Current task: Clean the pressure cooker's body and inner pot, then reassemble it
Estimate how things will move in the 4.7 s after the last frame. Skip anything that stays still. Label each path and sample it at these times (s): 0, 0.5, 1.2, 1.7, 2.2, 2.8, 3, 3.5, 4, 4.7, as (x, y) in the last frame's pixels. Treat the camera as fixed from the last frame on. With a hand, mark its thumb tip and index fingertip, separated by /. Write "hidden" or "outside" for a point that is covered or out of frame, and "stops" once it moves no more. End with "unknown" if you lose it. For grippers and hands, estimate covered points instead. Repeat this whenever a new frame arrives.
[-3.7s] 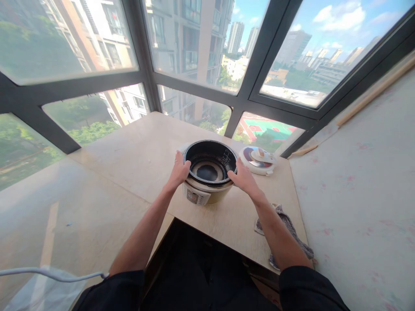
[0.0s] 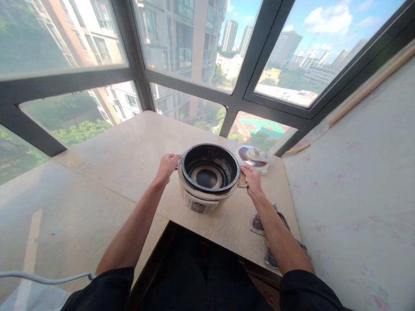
black and copper inner pot: (209, 169) (235, 178) (238, 180) (239, 180) (249, 172) (259, 165) (259, 167) (249, 173) (239, 179) (236, 180)
pressure cooker body: (207, 193) (230, 203) (232, 207) stops
left hand: (182, 155)/(180, 159) (204, 167)/(200, 166) (212, 170)/(205, 175) (217, 172)/(209, 170) (222, 152)/(217, 156) (230, 140)/(225, 144) (232, 142)/(226, 147) (223, 158)/(216, 157) (214, 173)/(208, 170) (222, 161)/(217, 152)
right hand: (240, 167)/(240, 167) (265, 176)/(265, 176) (266, 176)/(267, 172) (263, 175)/(261, 172) (275, 161)/(273, 160) (281, 149)/(278, 150) (280, 152)/(277, 152) (272, 161)/(269, 160) (263, 172)/(260, 170) (251, 163)/(249, 158)

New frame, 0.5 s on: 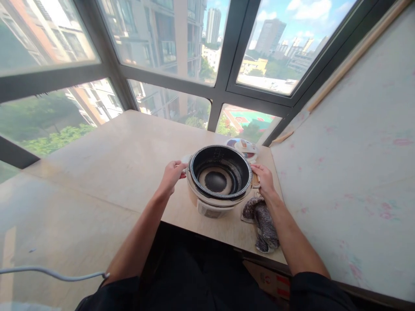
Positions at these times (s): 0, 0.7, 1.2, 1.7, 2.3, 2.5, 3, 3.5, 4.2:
black and copper inner pot: (220, 172) (223, 174) (223, 174) (230, 165) (237, 157) (237, 159) (230, 166) (223, 173) (221, 174)
left hand: (188, 164)/(185, 164) (196, 167)/(190, 172) (201, 168)/(193, 167) (202, 148)/(197, 152) (207, 134)/(202, 139) (209, 136)/(204, 141) (203, 153)/(196, 153) (198, 170)/(191, 167) (206, 157)/(201, 147)
right hand: (250, 167)/(251, 167) (251, 167)/(253, 163) (248, 166)/(246, 164) (257, 151)/(256, 151) (262, 139)/(260, 141) (261, 142)/(259, 142) (255, 152)/(252, 151) (247, 163)/(245, 162) (236, 156)/(234, 151)

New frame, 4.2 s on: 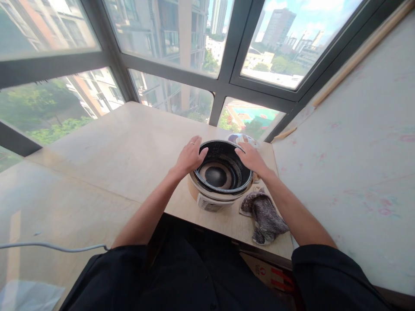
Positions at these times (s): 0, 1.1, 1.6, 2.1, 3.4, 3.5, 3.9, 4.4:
white and red cooker lid: (242, 140) (242, 140) (242, 140) hidden hidden (267, 114) (261, 144) (239, 162)
right hand: (237, 150)/(235, 145) (237, 151)/(234, 146) (244, 142)/(239, 142) unknown

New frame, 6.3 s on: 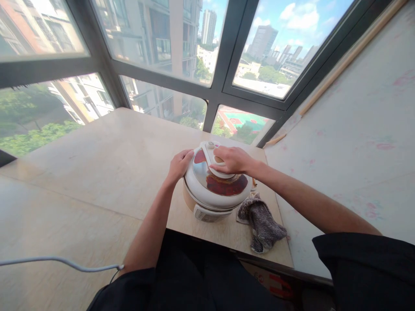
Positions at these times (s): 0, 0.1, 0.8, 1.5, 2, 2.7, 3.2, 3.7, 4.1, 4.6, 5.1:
left hand: (192, 152)/(196, 154) (192, 152)/(196, 152) (192, 151)/(194, 149) (184, 145)/(191, 151) (184, 159)/(181, 167) (183, 160)/(181, 168) (184, 160)/(181, 167) (183, 160)/(181, 168) stops

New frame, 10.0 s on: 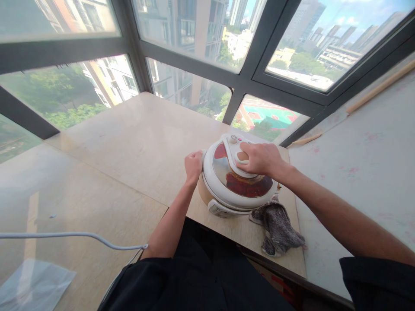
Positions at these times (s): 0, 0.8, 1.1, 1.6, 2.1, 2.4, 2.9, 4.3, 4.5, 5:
white and red cooker lid: (240, 172) (247, 166) (243, 169) (240, 172) (239, 169) (239, 170) (240, 172) stops
right hand: (237, 161)/(243, 153) (244, 151)/(248, 143) (243, 154)/(248, 148) (237, 157)/(246, 150) (236, 151)/(244, 148) (235, 150)/(244, 147) (237, 153)/(247, 150) (235, 154)/(244, 151) (234, 154)/(245, 151) (238, 156)/(247, 154)

